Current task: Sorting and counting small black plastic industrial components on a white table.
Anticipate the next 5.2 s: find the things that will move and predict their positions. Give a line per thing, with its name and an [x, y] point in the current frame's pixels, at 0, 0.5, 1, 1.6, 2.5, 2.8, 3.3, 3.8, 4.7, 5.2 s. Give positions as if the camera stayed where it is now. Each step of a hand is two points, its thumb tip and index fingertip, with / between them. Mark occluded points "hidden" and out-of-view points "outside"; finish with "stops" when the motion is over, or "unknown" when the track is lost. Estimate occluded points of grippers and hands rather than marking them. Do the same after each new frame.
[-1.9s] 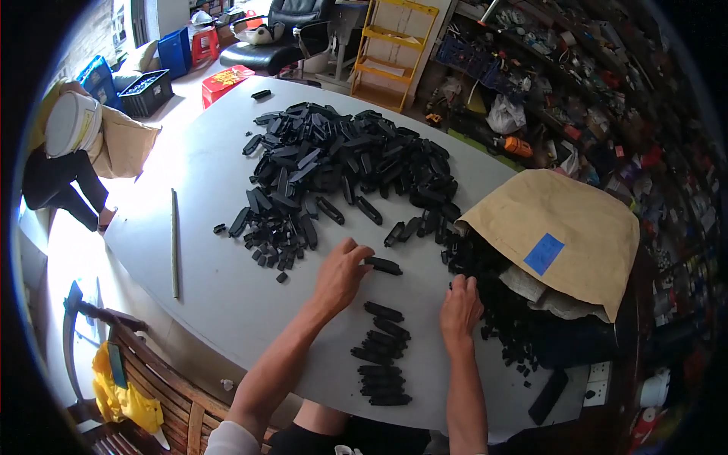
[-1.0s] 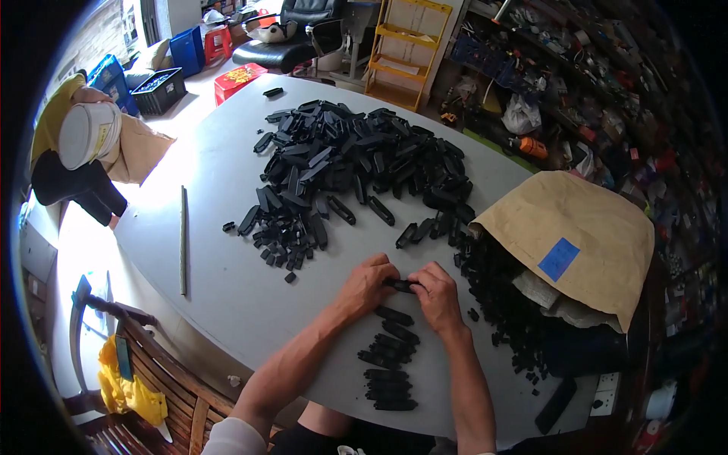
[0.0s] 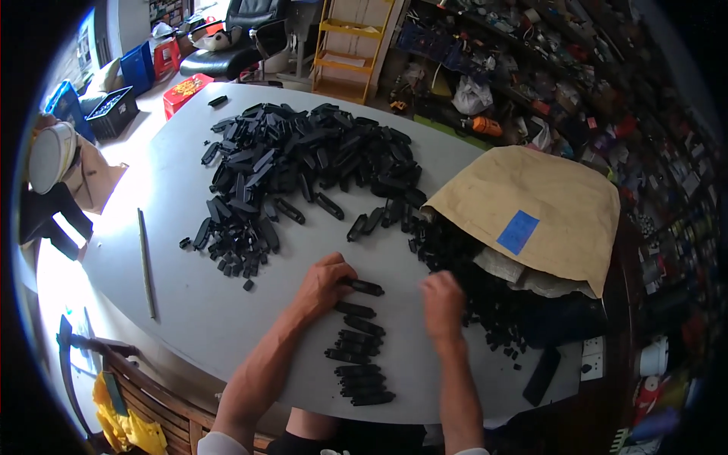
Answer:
oblong black plastic housing: [363, 286] [361, 285] [361, 285] [356, 287] [349, 283] [358, 300] stops
oblong black plastic housing: [357, 227] [357, 227] [357, 227] [357, 227] [357, 227] [357, 227] [361, 235] [361, 257] [365, 266] [360, 267]
small black plastic clip: hidden hidden hidden hidden hidden hidden [429, 296] [391, 275] [385, 268] hidden
left hand: [345, 291]/[352, 277] [343, 291]/[349, 277] [343, 289]/[348, 274] [348, 293]/[349, 280] [349, 293]/[348, 281] [331, 279]/[338, 267] [350, 244]/[353, 227] [346, 263]/[353, 254] [350, 270]/[357, 261] [351, 274]/[354, 264]
right hand: [418, 288]/[420, 287] [459, 326]/[463, 320] [487, 345]/[495, 344] [371, 283]/[372, 284] [361, 281]/[371, 276] [392, 282]/[395, 279] [428, 300]/[436, 294] [391, 279]/[392, 272] [383, 273]/[385, 263] [376, 269]/[372, 260]

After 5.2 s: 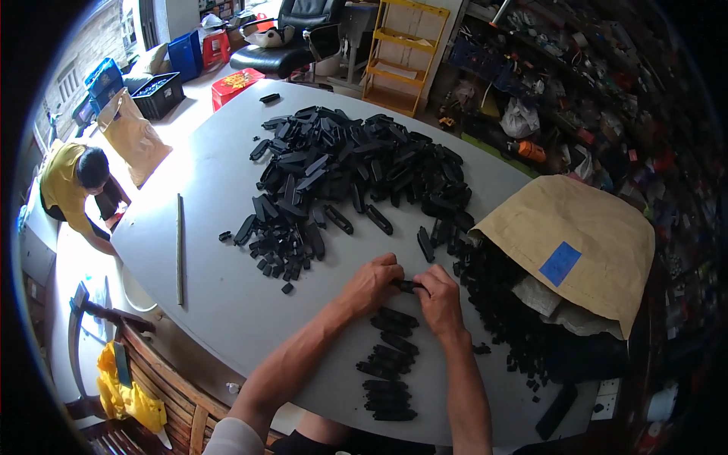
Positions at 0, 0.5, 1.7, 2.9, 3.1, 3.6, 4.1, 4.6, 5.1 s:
oblong black plastic housing: [405, 284] [405, 293] [412, 294] [406, 287] [405, 287] [407, 290] [403, 307] stops
oblong black plastic housing: [425, 243] [425, 243] [425, 243] [425, 243] [425, 243] [425, 243] [425, 243] [423, 256] [416, 277]
small black plastic clip: hidden hidden hidden hidden hidden hidden hidden [468, 337] [450, 303]
left hand: [394, 290]/[398, 280] [394, 296]/[400, 285] [397, 296]/[402, 284] [403, 297]/[405, 283] [402, 296]/[403, 283] [404, 296]/[404, 285] [377, 290]/[388, 285] [410, 256]/[417, 249] [404, 279]/[411, 265]
right hand: [419, 288]/[417, 279] [420, 290]/[423, 287] [507, 362]/[509, 355] [415, 278]/[418, 280] [415, 280]/[420, 280] [415, 284]/[427, 283] [473, 344]/[477, 335] [463, 340]/[465, 334] [448, 308]/[447, 293]

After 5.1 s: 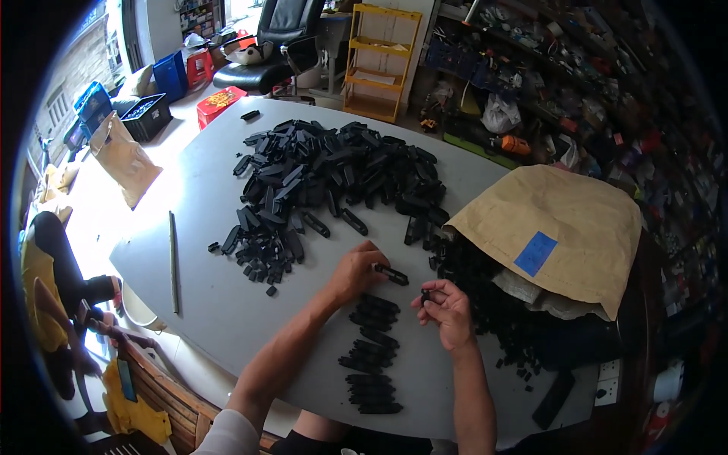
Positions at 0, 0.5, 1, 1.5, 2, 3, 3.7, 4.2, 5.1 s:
small black plastic clip: [427, 297] [410, 282] hidden hidden hidden hidden hidden hidden hidden
left hand: [382, 277]/[387, 263] [377, 285]/[379, 271] [378, 284]/[381, 274] [378, 282]/[381, 273] [377, 285]/[379, 275] [370, 286]/[372, 272] [378, 288]/[378, 275] [383, 287]/[380, 274] [392, 282]/[389, 273]
right hand: [424, 302]/[423, 287] [410, 287]/[407, 275] [404, 275]/[402, 273] [404, 275]/[404, 272] [397, 272]/[396, 271] [490, 345]/[492, 344] [411, 292]/[409, 285] [393, 273]/[397, 274] [402, 276]/[407, 271]

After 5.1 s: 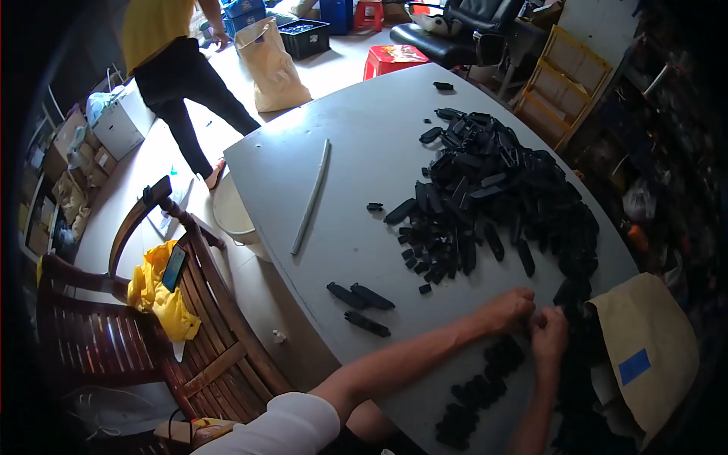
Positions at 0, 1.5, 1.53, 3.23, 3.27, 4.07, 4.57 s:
bunch of three black housings: [362, 306] [370, 293] [373, 292] hidden hidden hidden hidden
left hand: [519, 327]/[523, 318] [384, 307]/[387, 276] [379, 303]/[379, 273] outside outside [348, 402]/[357, 394] [278, 251]/[276, 230]
right hand: [530, 326]/[537, 325] [478, 454]/[483, 454] outside outside outside unknown

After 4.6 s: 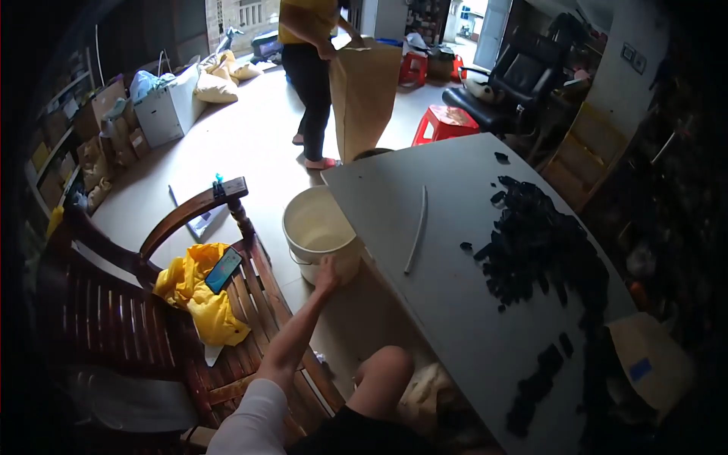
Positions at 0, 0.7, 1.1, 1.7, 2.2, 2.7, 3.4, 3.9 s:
oblong black plastic housing: [566, 345] [566, 345] [566, 345] [566, 345] [566, 345] [566, 345] [553, 350] [538, 378]
row of black plastic housings: [533, 390] [533, 390] [533, 390] [533, 390] [533, 390] [533, 390] [527, 371] [509, 373]
long translucent white stick: [420, 230] [420, 230] [420, 230] [414, 228] [468, 273] [554, 397] stops
white plastic bucket: [322, 235] [334, 268] [353, 298] [373, 324] [384, 337] stops
left hand: [334, 274]/[335, 254] [344, 297]/[339, 296] [356, 333]/[348, 328] [377, 368]/[378, 367] [373, 369]/[375, 354] [500, 441]/[532, 427] [477, 392]/[498, 402] [455, 352]/[490, 365]
right hand: outside [457, 439]/[461, 428] [465, 429]/[467, 424] [386, 249]/[390, 242] [466, 328]/[469, 305] [537, 427]/[547, 423] [538, 356]/[546, 344] [530, 381]/[544, 376]

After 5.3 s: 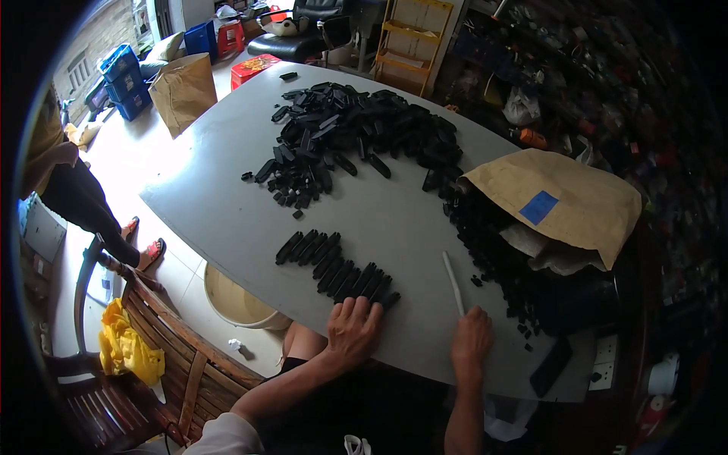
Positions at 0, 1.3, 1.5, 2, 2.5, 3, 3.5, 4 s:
oblong black plastic housing: [380, 289] [380, 289] [380, 289] [385, 290] [397, 312] [397, 312] [426, 313] [426, 313]
oblong black plastic housing: [386, 304] [410, 323] [437, 323] stops
long translucent white stick: [458, 300] [445, 328] [455, 325] [429, 326] [420, 331] [419, 330] [431, 319] [412, 319]
left hand: [377, 318]/[373, 314] [401, 335]/[402, 328] [429, 342]/[432, 327] [378, 311]/[384, 299] [390, 324]/[394, 317] [391, 324]/[395, 318] [377, 298]/[367, 275] [378, 301]/[376, 284]
right hand: [466, 319]/[469, 315] [451, 360]/[455, 362] [461, 357]/[465, 358] [438, 354]/[441, 358] [428, 360]/[433, 362] [427, 358]/[430, 358] [438, 352]/[440, 354] [419, 346]/[424, 350]

